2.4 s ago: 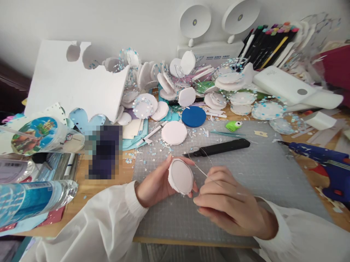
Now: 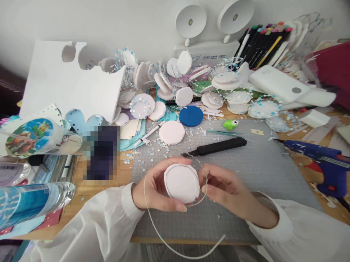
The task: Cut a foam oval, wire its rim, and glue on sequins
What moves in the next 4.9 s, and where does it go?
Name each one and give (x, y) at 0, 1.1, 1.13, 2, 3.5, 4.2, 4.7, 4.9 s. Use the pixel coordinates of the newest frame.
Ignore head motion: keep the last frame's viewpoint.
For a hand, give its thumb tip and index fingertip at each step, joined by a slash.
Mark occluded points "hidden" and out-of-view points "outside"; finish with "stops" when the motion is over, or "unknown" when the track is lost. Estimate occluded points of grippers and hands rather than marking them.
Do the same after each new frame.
white foam oval with wire rim: (182, 183) (179, 190) (179, 190) (175, 185) (178, 182) (176, 190) (178, 182) (180, 182)
left hand: (185, 215)/(188, 164) (186, 191)/(188, 176) (186, 191)/(189, 176) (189, 186)/(185, 177) (186, 236)/(185, 153) (187, 247)/(193, 172) (189, 220)/(186, 153) (187, 205)/(192, 159)
right hand: (201, 187)/(203, 190) (190, 195)/(197, 194) (190, 195)/(197, 194) (187, 195)/(193, 195) (191, 179)/(193, 186) (184, 189)/(186, 195) (196, 176)/(193, 174) (196, 175)/(192, 171)

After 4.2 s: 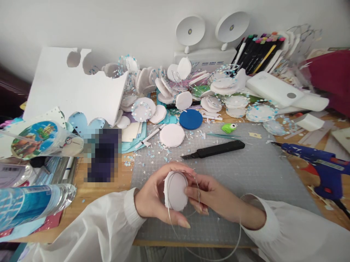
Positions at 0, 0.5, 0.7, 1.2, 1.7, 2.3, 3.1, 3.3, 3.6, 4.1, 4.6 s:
white foam oval with wire rim: (176, 191) (178, 183) (180, 184) (176, 189) (177, 194) (167, 172) (175, 191) (176, 192) (176, 191) (171, 182) (170, 180)
left hand: (187, 246)/(193, 173) (189, 221)/(186, 155) (188, 206)/(192, 161) (180, 178)/(193, 175) (172, 158)/(197, 187) (167, 161)/(176, 154) (177, 168)/(194, 176) (180, 170)/(195, 178) (180, 173)/(193, 176) (189, 197)/(187, 168) (184, 190)/(184, 165)
right hand: (184, 191)/(186, 197) (196, 177)/(193, 176) (196, 177)/(192, 172) (194, 177)/(185, 166) (191, 182)/(181, 175) (207, 165)/(202, 166) (199, 178)/(192, 164) (203, 180)/(188, 185) (200, 184)/(188, 178) (196, 192)/(187, 186) (201, 189)/(183, 184)

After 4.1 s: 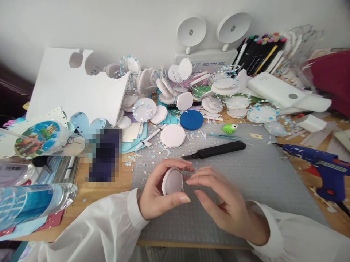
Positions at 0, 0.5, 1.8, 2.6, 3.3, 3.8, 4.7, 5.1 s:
white foam oval with wire rim: (172, 183) (171, 180) (174, 181) (179, 175) (189, 174) (190, 173) (185, 179) (182, 179)
left hand: (190, 197)/(187, 169) (184, 190)/(185, 165) (190, 204)/(185, 166) (195, 217)/(187, 163) (183, 185)/(187, 182) (187, 195)/(185, 191) (189, 210)/(186, 160) (184, 209)/(184, 160)
right hand: (197, 192)/(188, 186) (201, 189)/(184, 185) (201, 187)/(185, 182) (192, 192)/(193, 197) (200, 194)/(198, 198) (196, 194)/(190, 198) (202, 201)/(195, 203) (197, 204)/(191, 208)

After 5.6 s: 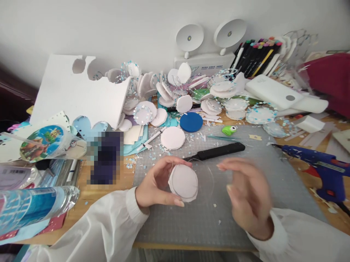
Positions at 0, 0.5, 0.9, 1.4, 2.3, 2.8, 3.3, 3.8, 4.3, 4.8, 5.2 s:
white foam oval with wire rim: (184, 183) (189, 192) (200, 196) (191, 198) (173, 201) (173, 197) (171, 196) (177, 197) (192, 192) (190, 189) (190, 188)
black utility knife: (216, 151) (216, 151) (216, 151) (217, 154) (261, 153) (240, 136) (233, 121) (237, 124) stops
teal tweezers: (224, 138) (224, 138) (224, 138) (224, 138) (224, 138) (224, 138) (219, 139) (235, 134) (217, 145) (193, 129) (196, 143)
left hand: (184, 212)/(183, 164) (186, 231)/(189, 174) (186, 197)/(184, 170) outside (159, 214)/(173, 212) (180, 217)/(174, 179) (172, 209)/(167, 176) (176, 215)/(175, 182) (190, 208)/(195, 177) (190, 205)/(195, 173) (189, 202)/(196, 172)
right hand: (229, 183)/(225, 167) (200, 184)/(205, 194) (210, 158)/(209, 171) (202, 160)/(198, 165) (257, 163)/(250, 154) (251, 149)/(241, 132) (227, 140)/(222, 137) (231, 138)/(231, 135) (208, 146)/(209, 145) (187, 130)/(189, 129) (189, 145)/(189, 144)

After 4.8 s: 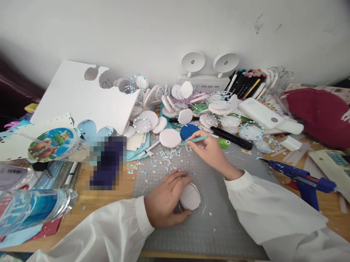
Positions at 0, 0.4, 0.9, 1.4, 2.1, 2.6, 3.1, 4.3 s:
white foam oval with wire rim: (190, 196) (190, 195) (190, 195) (190, 195) (190, 195) (183, 175) (185, 179) (184, 178)
teal tweezers: (195, 140) (197, 153) (195, 155) (199, 152) (202, 151) (226, 163) (227, 183) (218, 187)
left hand: (189, 212)/(195, 181) (188, 209)/(196, 181) (188, 210)/(196, 181) (188, 210)/(196, 180) (188, 209)/(196, 181) (184, 192)/(189, 163) (201, 199)/(197, 191) (190, 195)/(191, 192)
right hand: (189, 141)/(191, 140) (190, 155)/(190, 154) (188, 155)/(187, 155) (192, 153)/(193, 153) (194, 151)/(197, 152) (221, 162)/(226, 164) (227, 185)/(232, 184) (217, 190)/(222, 187)

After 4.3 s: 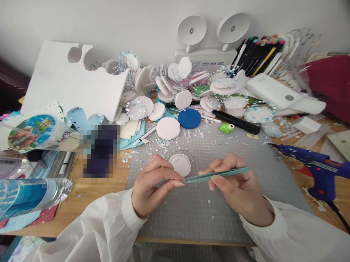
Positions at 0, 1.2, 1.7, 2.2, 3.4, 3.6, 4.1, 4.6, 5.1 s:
white foam oval with wire rim: (180, 165) (180, 165) (180, 165) (180, 165) (180, 165) (180, 165) (189, 169) (187, 163) (188, 164)
teal tweezers: (214, 175) (194, 249) (161, 242) (157, 209) (157, 187) (153, 182) (156, 190) stops
blue hot glue gun: (312, 160) (312, 160) (312, 160) (322, 160) (225, 150) (226, 149) (231, 155) (234, 158) (234, 158)
left hand: (182, 183)/(184, 180) (197, 228)/(183, 261) (170, 212)/(167, 239) (166, 185)/(162, 207) (164, 175)/(158, 194) (161, 174)/(152, 185) (180, 181)/(175, 170) (196, 181)/(193, 176) (193, 177)/(193, 180)
right hand: (213, 177)/(219, 174) outside unknown

